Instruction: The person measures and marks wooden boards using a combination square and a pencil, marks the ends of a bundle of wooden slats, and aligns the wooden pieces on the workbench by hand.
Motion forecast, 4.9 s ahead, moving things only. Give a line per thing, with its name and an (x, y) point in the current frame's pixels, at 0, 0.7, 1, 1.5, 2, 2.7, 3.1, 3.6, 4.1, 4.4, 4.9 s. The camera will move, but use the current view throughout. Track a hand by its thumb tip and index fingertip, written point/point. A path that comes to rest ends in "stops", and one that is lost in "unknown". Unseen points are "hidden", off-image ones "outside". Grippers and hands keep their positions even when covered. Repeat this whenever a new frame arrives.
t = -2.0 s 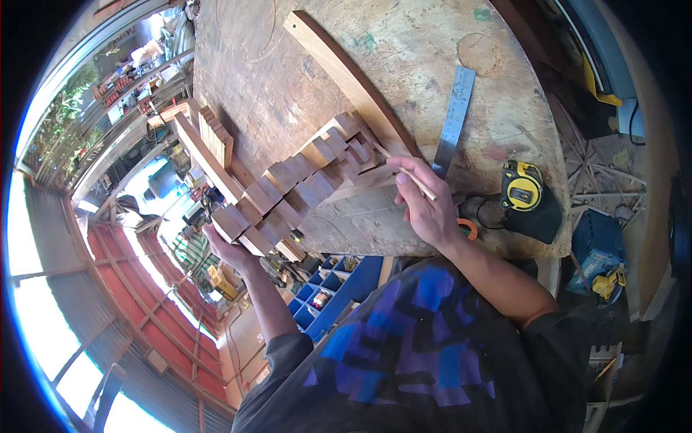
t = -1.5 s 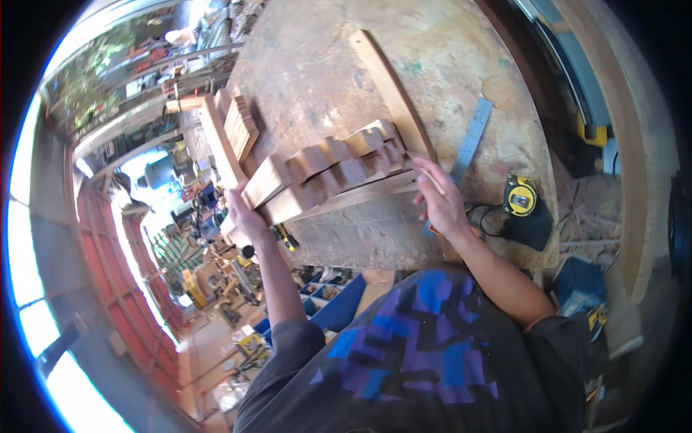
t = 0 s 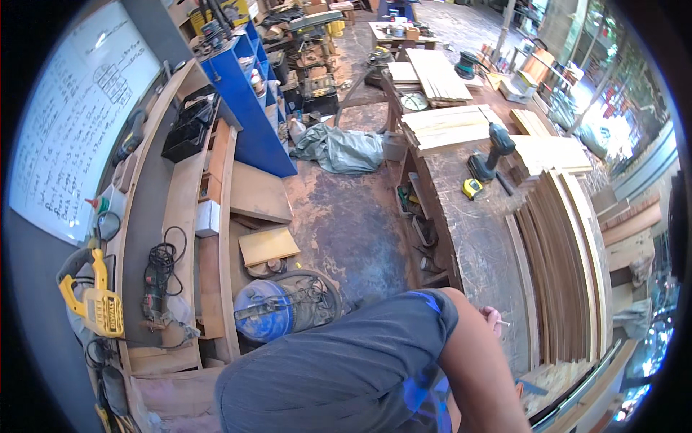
pencil: (496, 322) (506, 336) (505, 326) (492, 365) (486, 365) (485, 356) (488, 348) (479, 359) (493, 353) (495, 382) (468, 409)
short wooden slat with reddish grain: hidden hidden hidden (554, 173) (560, 164) (565, 165) (553, 155) (566, 162) (598, 123) (574, 326) (484, 302)
short pale wooden slat: hidden hidden hidden hidden (556, 164) (559, 166) (548, 155) (560, 161) (589, 128) (561, 329) (487, 296)
right hand: (495, 310)/(484, 309) (513, 328)/(507, 325) (514, 319)/(508, 316) (493, 356)/(486, 357) (487, 357)/(482, 360) (486, 348)/(481, 351) (490, 340)/(485, 342) (480, 351)/(473, 356) (494, 349)/(487, 353) (496, 373)/(490, 376) (473, 402)/(466, 403)

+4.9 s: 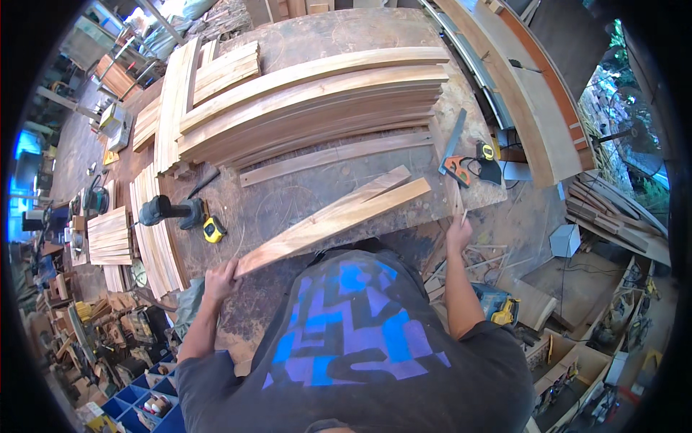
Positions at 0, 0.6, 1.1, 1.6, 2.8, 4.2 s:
pencil: (464, 218) (413, 183) (406, 168) (412, 173) hidden hidden
short wooden slat with reddish grain: (341, 222) (323, 215) (320, 204) (332, 205) (332, 216) (332, 216)
short pale wooden slat: (333, 211) (324, 202) (322, 193) (331, 190) (326, 175) (326, 175)
long wooden board: (311, 71) (311, 71) (311, 71) (311, 71) (302, 79) (292, 114)
left hand: (238, 278)/(235, 260) (248, 245)/(244, 227) (249, 241)/(241, 227) (254, 236)/(255, 218) (177, 133)/(175, 134) (197, 147)/(194, 118)
right hand: (457, 213)/(457, 217) (414, 198)/(411, 172) (408, 182)/(402, 156) (418, 187)/(409, 152) (450, 54)/(452, 57) (434, 100)/(423, 77)

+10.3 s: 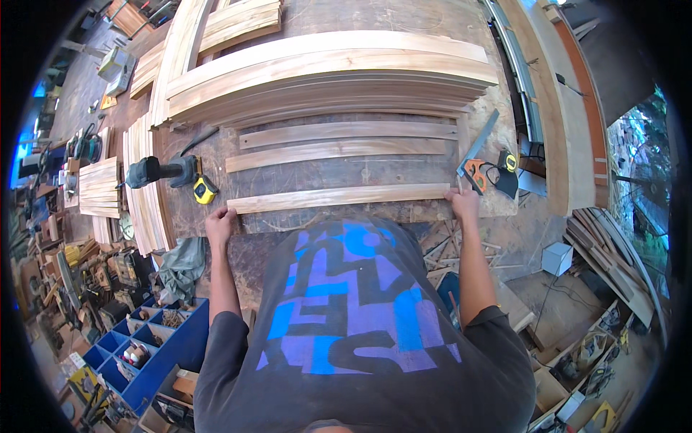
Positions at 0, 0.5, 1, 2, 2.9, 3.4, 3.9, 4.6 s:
pencil: (460, 186) (460, 188) (440, 195) (440, 194) (443, 192) (444, 192) (453, 190) (462, 186)
left hand: (232, 210)/(231, 208) (231, 210)/(230, 208) (247, 215)/(248, 194) (247, 214)/(250, 196) (237, 209)/(235, 201) (239, 216)/(238, 198) (237, 214)/(226, 196) (231, 210)/(230, 207)

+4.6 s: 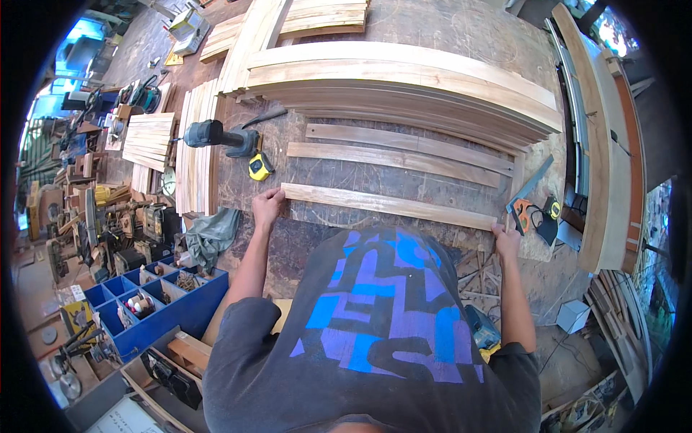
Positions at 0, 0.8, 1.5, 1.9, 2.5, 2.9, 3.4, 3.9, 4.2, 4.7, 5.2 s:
pencil: (506, 223) (505, 224) (505, 228) (506, 228) (508, 231) stops
short wooden slat with reddish grain: (391, 205) (391, 205) (391, 205) (391, 207) (389, 214) stops
right hand: (494, 224)/(495, 226) (494, 225)/(495, 227) (492, 227)/(494, 226) (492, 228)/(494, 228) (492, 235)/(493, 236) (493, 240)/(494, 241) (494, 241)/(494, 242) (495, 237)/(495, 239) (494, 239)/(494, 240) (494, 237)/(493, 238) (494, 234)/(494, 234)

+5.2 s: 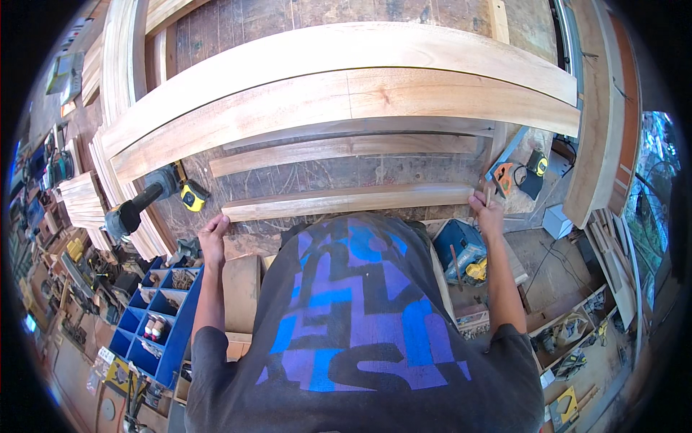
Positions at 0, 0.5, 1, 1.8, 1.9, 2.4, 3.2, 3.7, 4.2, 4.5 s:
pencil: (488, 196) (489, 197) (490, 198) (493, 193) (493, 193) (493, 193) (402, 198) (375, 193) (378, 198) (376, 200)
left hand: (226, 217)/(228, 212) (226, 215)/(227, 210) (233, 216)/(230, 210) (232, 217)/(232, 210) (232, 217)/(232, 210) (231, 217)/(231, 209) (328, 209)/(322, 191) (345, 204)/(345, 185) (346, 209)/(345, 188) (346, 210)/(342, 187)
right hand: (472, 196)/(471, 192) (472, 199)/(473, 194) (475, 197)/(476, 195) (475, 197)/(478, 192) (475, 197)/(477, 193) (475, 196)/(478, 194) (403, 201)/(409, 186) (377, 203)/(376, 185) (376, 206)/(372, 185) (375, 208)/(372, 186)

